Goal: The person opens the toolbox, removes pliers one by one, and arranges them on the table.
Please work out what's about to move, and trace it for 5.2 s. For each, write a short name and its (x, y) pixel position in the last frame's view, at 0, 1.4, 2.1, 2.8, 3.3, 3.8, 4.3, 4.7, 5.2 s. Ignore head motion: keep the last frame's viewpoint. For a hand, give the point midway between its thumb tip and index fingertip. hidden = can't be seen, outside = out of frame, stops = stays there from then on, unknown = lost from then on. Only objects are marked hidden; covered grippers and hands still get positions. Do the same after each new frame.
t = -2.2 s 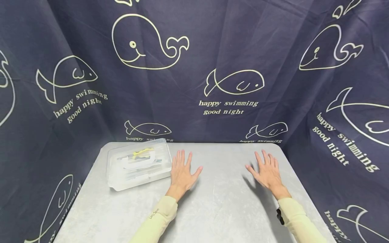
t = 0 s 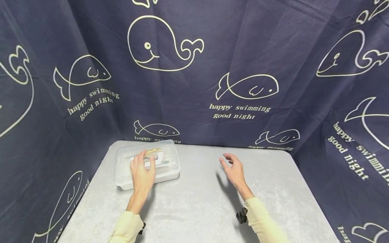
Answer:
clear and white plastic toolbox: (148, 165) (148, 165) (148, 165) (147, 166) (147, 165) (148, 165) (151, 165) (158, 166) (165, 166)
yellow and black needle-nose pliers: (150, 153) (150, 153) (150, 153) (150, 153) (150, 153) (148, 153) (151, 154) (158, 154) (164, 155)
left hand: (152, 155) (115, 167) (111, 171) (111, 167) (113, 164) (115, 165) unknown
right hand: (226, 157) (198, 157) (182, 157) (179, 154) (178, 153) (177, 154) (181, 155) (187, 156) (196, 158)

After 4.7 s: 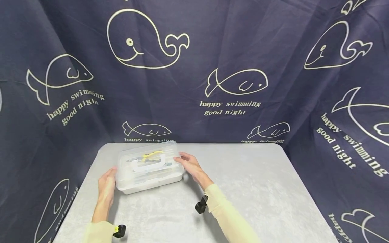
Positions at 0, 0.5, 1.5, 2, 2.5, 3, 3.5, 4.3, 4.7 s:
clear and white plastic toolbox: (150, 167) (157, 168) (171, 172) (180, 174) (188, 178) (193, 182) (199, 184) stops
yellow and black needle-nose pliers: (149, 156) (155, 156) (170, 160) (179, 163) (187, 166) (192, 170) (197, 173) stops
left hand: (116, 168) (124, 167) (140, 170) (149, 171) (157, 173) (163, 175) (168, 177) (168, 170) (170, 168)
right hand: (179, 155) (188, 157) (204, 164) (213, 168) (221, 173) (228, 178) (234, 180) (240, 178) (243, 182)

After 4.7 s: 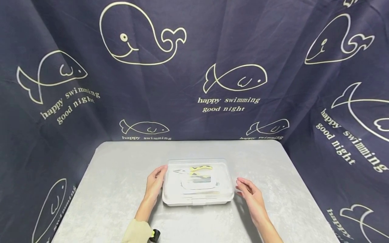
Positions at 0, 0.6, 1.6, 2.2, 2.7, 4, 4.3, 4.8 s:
right hand: (241, 180) (237, 187) (222, 203) (208, 204) (206, 204) (207, 214) (206, 212) (214, 208)

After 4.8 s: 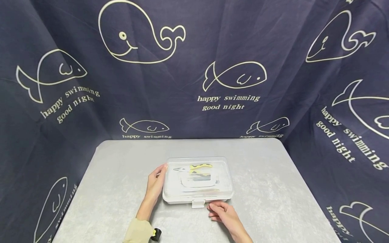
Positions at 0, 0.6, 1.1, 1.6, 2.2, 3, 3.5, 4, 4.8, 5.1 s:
clear and white plastic toolbox: (198, 181) (198, 181) (198, 181) (198, 181) (198, 179) (198, 178) (198, 175) (198, 171) (197, 168) (197, 167)
right hand: (214, 206) (234, 193) (235, 187) (233, 187) (235, 181) (236, 171) (236, 157) (234, 144) (230, 134) (230, 133)

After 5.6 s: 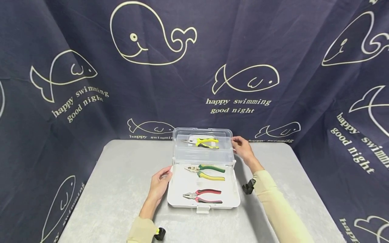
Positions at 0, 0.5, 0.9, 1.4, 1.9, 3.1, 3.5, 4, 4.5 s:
right hand: (236, 141) (233, 152) (234, 153) (237, 147) (232, 137) (210, 137) (211, 136) (206, 136) (201, 140)

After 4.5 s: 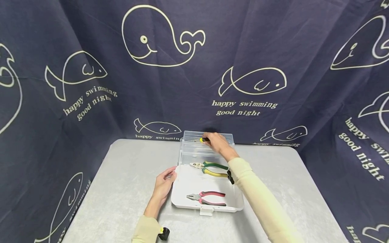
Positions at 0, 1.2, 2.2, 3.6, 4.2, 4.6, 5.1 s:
yellow and black needle-nose pliers: (204, 140) (217, 140) (236, 150) (250, 180) (248, 184) stops
right hand: (206, 141) (221, 139) (240, 149) (255, 180) (253, 185) (254, 188) (259, 186)

